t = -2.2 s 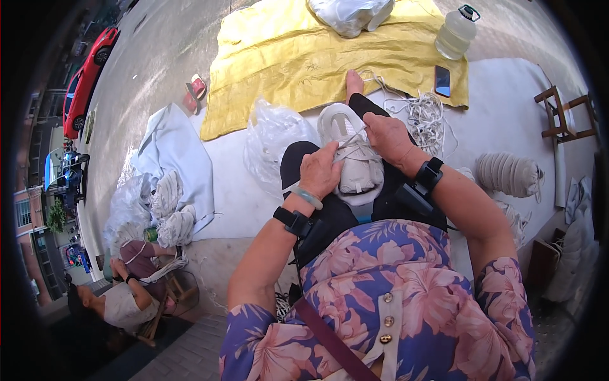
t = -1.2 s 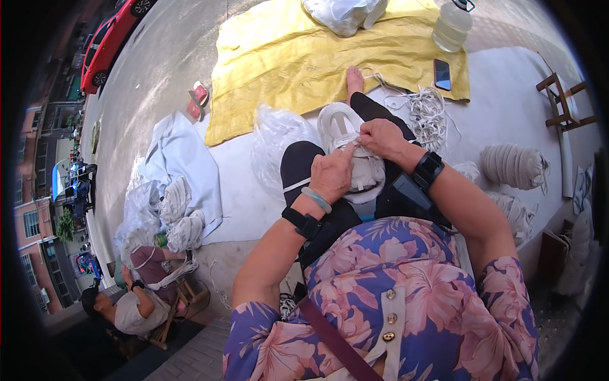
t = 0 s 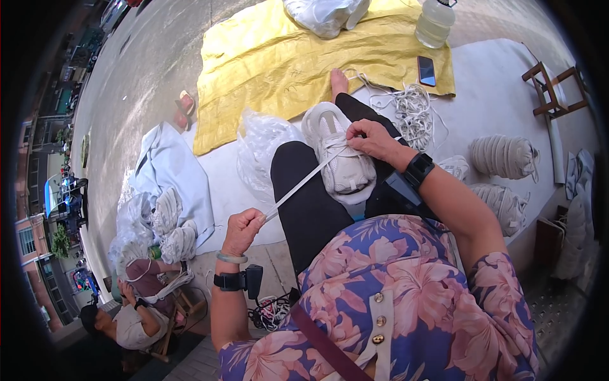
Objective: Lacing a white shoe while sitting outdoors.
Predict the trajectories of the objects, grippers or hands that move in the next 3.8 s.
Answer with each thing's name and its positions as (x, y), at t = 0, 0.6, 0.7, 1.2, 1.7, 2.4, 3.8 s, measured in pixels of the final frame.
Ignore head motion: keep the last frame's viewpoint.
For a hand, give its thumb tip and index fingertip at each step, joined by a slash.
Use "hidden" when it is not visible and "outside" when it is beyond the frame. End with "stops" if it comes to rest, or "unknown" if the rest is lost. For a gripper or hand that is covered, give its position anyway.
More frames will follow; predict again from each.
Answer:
left hand: (263, 215)/(262, 223) (255, 211)/(256, 220) (257, 212)/(257, 220) (201, 233)/(200, 237) (177, 247)/(180, 256) (340, 159)/(342, 148) (307, 158)/(309, 166)
right hand: (351, 143)/(352, 142) (381, 150)/(385, 150) (384, 149)/(387, 149) (483, 111)/(482, 108) (518, 114)/(518, 126) (356, 141)/(361, 151) (350, 160)/(346, 153)

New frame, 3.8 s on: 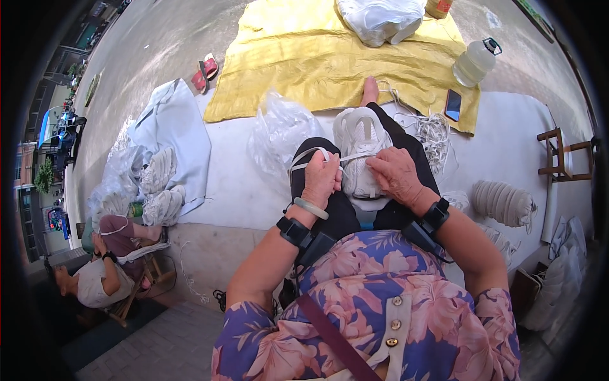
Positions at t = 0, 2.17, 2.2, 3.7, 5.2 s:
white flat shoelace: (358, 153) (352, 150) (351, 150) (363, 154) (376, 153)
left hand: (336, 154)/(335, 162) (349, 167)/(354, 156) (349, 167)/(353, 156) (324, 141)/(327, 137) (372, 167)/(371, 159)
right hand: (377, 168)/(375, 160) (359, 164)/(359, 162) (360, 164)/(359, 163) (392, 178)/(395, 176) (384, 167)/(381, 160)

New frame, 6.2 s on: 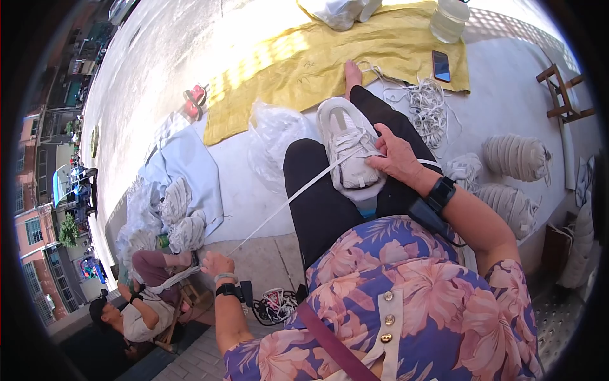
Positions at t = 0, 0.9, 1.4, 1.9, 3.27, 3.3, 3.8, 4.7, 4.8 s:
left hand: (224, 254)/(222, 254) (338, 169)/(328, 167) (333, 174)/(326, 177) (301, 189)/(299, 191) (315, 191)/(319, 199) (320, 184)/(324, 193) (312, 145)/(315, 150) (325, 161)/(325, 166) (328, 165)/(327, 168)
right hand: (369, 160)/(375, 128) (362, 149)/(366, 144) (365, 148)/(364, 140) (394, 153)/(395, 148) (395, 169)/(397, 178) (389, 166)/(391, 175) (374, 138)/(373, 141) (374, 138)/(378, 139) (375, 138)/(380, 139)

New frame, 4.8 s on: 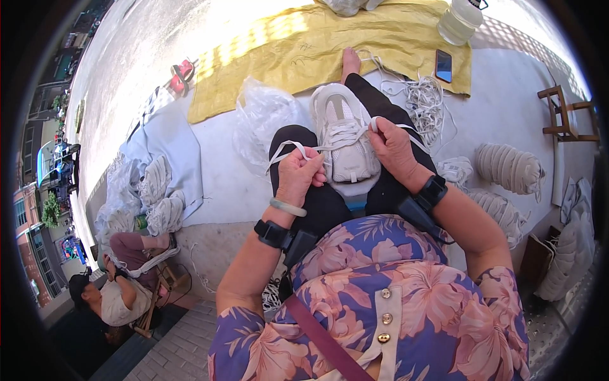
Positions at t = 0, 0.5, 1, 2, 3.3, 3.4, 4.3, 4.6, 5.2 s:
left hand: (320, 155)/(319, 158) (319, 152)/(320, 156) (321, 143)/(322, 149) (342, 159)/(323, 151) (330, 157)/(331, 139) (332, 158)/(332, 144) (423, 180)/(421, 181) (352, 172)/(353, 173) (335, 158)/(333, 154)
right hand: (373, 132)/(378, 133) (361, 140)/(366, 135) (353, 157)/(339, 143) (362, 150)/(357, 143) (338, 148)/(341, 146) (349, 149)/(353, 149) (442, 183)/(446, 180) (399, 181)/(399, 175) (358, 172)/(371, 155)

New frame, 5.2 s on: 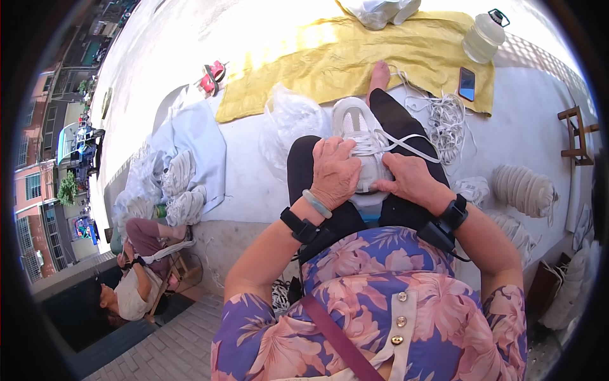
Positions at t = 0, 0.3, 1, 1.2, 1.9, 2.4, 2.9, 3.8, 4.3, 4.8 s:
left hand: (356, 168)/(354, 165) (350, 170)/(348, 166) (353, 169)/(353, 168) (357, 168)/(355, 168) (366, 165)/(366, 165) (362, 166)/(361, 162) (360, 163)/(359, 160) (361, 157)/(360, 145) (344, 147)/(346, 139) (309, 148)/(314, 139)
right hand: (377, 184)/(390, 168) (371, 185)/(386, 169) (375, 181)/(387, 168) (379, 177)/(389, 167) (390, 173)/(397, 168) (384, 174)/(394, 168) (377, 166)/(383, 163) (444, 171)/(446, 170) (397, 170)/(396, 168) (456, 182)/(460, 184)

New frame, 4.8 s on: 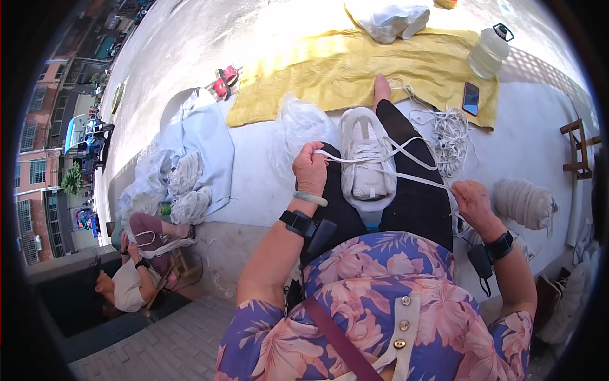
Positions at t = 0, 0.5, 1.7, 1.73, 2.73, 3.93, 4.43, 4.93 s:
white flat shoelace: (369, 158) (369, 158) (370, 159) (370, 159) (385, 157) (372, 159) stops
left hand: (315, 153)/(320, 145) (347, 166)/(344, 156) (351, 174)/(351, 160) (353, 173)/(353, 159) (380, 167)/(378, 161) (277, 200)/(274, 197) (356, 172)/(349, 165) (341, 177)/(337, 177)
right hand: (456, 191)/(460, 193) (472, 210)/(473, 205) (422, 185)/(428, 181) (418, 187)/(424, 180) (392, 172)/(387, 160) (393, 170)/(402, 168) (400, 140)/(399, 146) (383, 168)/(386, 156)

